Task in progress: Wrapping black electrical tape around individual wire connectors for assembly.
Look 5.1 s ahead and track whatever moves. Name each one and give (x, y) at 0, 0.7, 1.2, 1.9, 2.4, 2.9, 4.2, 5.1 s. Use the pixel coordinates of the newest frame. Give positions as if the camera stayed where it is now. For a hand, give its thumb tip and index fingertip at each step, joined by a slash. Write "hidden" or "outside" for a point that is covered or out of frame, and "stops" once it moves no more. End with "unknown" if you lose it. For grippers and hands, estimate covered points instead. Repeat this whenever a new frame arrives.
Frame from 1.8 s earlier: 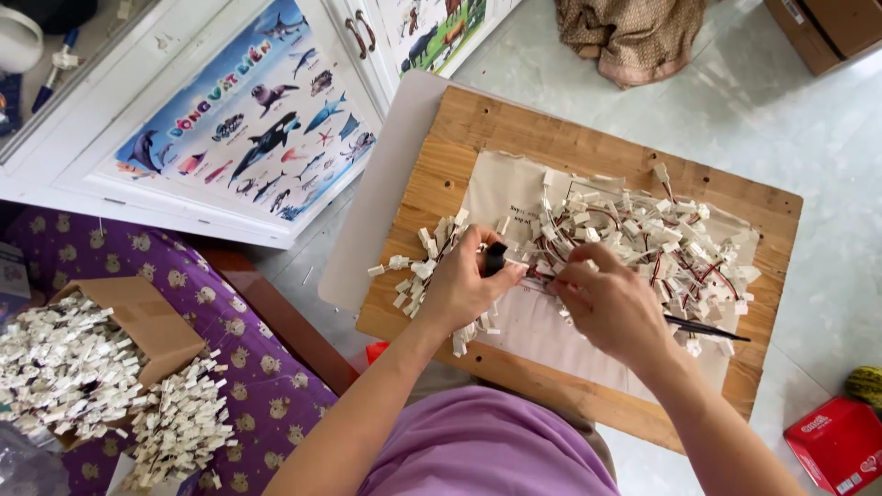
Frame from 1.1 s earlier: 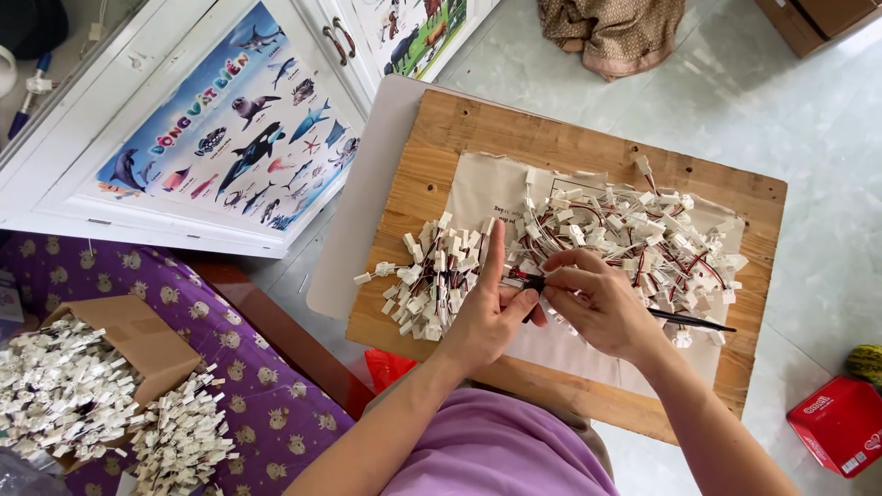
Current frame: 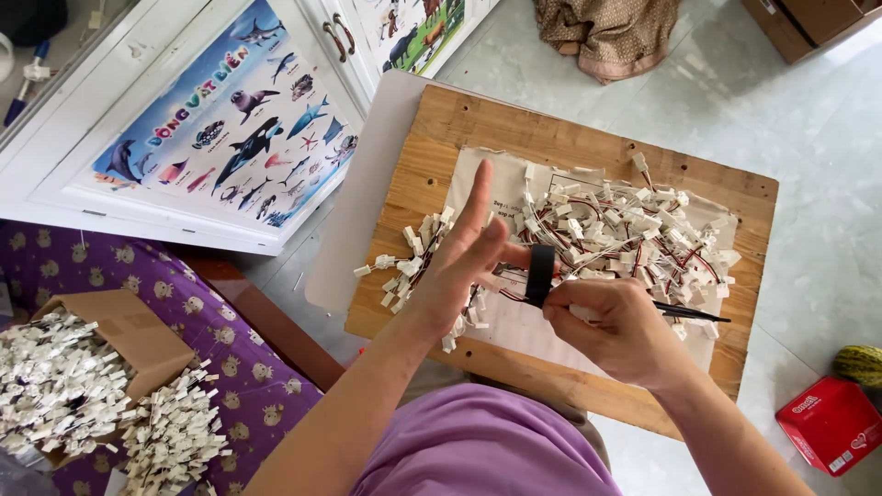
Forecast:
black electrical tape roll: (540, 274) (505, 282) (485, 289) (452, 315) (441, 255) (441, 230) (516, 308) (529, 297)
wire with white connectors: (524, 293) (524, 277) (488, 281) (498, 260) (476, 270) hidden hidden hidden
left hand: (494, 223)/(480, 163) (510, 297)/(458, 184) (487, 304)/(485, 257) (456, 285)/(471, 294) (477, 263)/(457, 241) (476, 232)/(452, 217) (518, 305)/(480, 221) (542, 269)/(495, 215)
right hand: (554, 313)/(548, 312) (526, 294)/(526, 304) (504, 298)/(495, 278) (511, 269)/(506, 253) (469, 291)/(460, 296) (575, 213)/(577, 201) (545, 285)/(545, 287) (552, 297)/(542, 296)

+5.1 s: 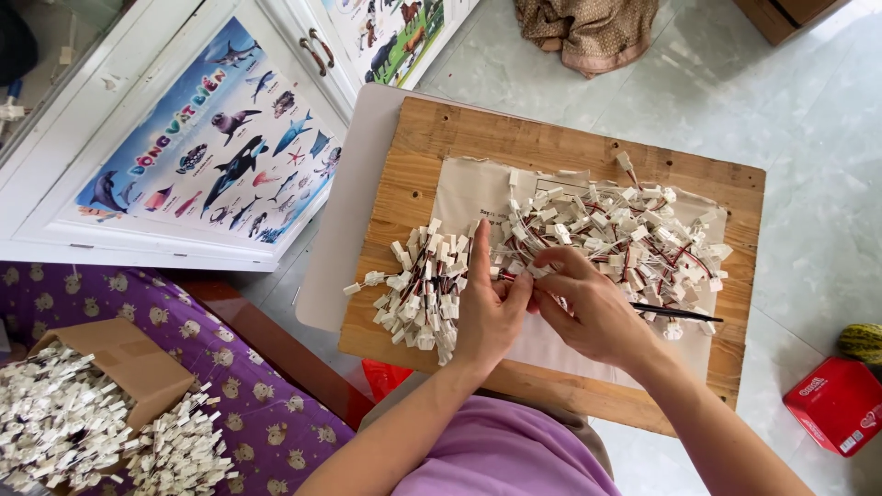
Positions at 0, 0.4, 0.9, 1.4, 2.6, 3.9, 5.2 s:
black electrical tape roll: (517, 303) (522, 298) (523, 319) (508, 318) (470, 316) (416, 301) (471, 258)
wire with white connectors: (528, 280) (517, 298) (543, 294) (507, 285) (495, 275) hidden hidden
left hand: (529, 274)/(479, 221) (461, 244)/(477, 217) (499, 321)/(471, 215) (500, 339)/(469, 266) (470, 293)/(481, 296) (449, 305)/(424, 286) (503, 265)/(483, 250)
right hand: (541, 300)/(531, 299) (545, 313)/(542, 314) (557, 293)/(542, 299) (544, 292)/(529, 294) (511, 279)/(505, 269) (585, 228)/(574, 210) (534, 287)/(530, 279)

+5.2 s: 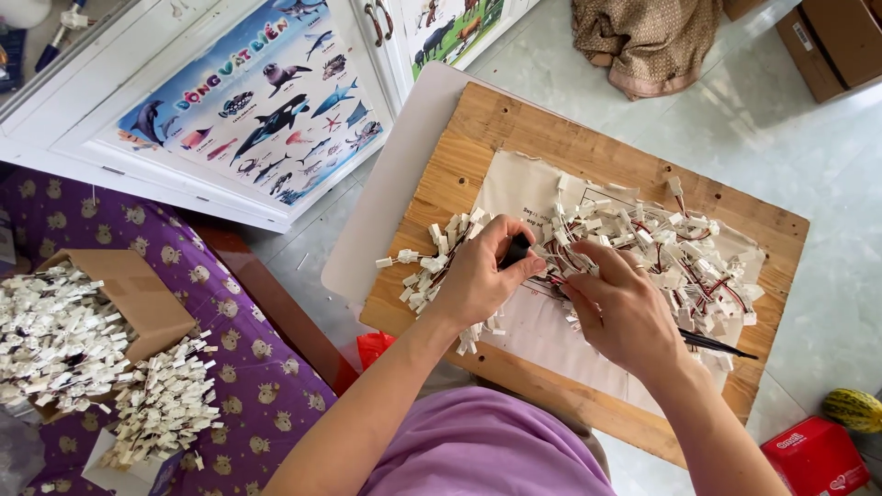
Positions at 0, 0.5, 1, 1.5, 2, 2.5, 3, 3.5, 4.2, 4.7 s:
black electrical tape roll: (514, 251) (556, 312) (561, 301) (570, 301) (544, 300) (551, 294) (512, 292) (507, 302) (470, 259) (470, 266)
wire with white connectors: (554, 273) (565, 290) (564, 282) (583, 290) (568, 280) (572, 294) (517, 279) (514, 276) (515, 285) hidden
left hand: (546, 263)/(527, 245) (562, 312)/(530, 222) (568, 287)/(526, 212) (545, 252)/(522, 206) (541, 321)/(482, 210) (536, 291)/(488, 173) (513, 301)/(518, 258) (517, 285)/(519, 289) (505, 268)/(482, 246) (483, 276)/(470, 251)
right hand: (570, 291)/(566, 282) (577, 296)/(569, 297) (578, 299)/(569, 304) (597, 313)/(592, 304) (581, 276)/(562, 279) (553, 300)/(549, 313) (527, 294)/(528, 291) (530, 284)/(525, 277) (519, 268)/(501, 277) (619, 215)/(605, 201)

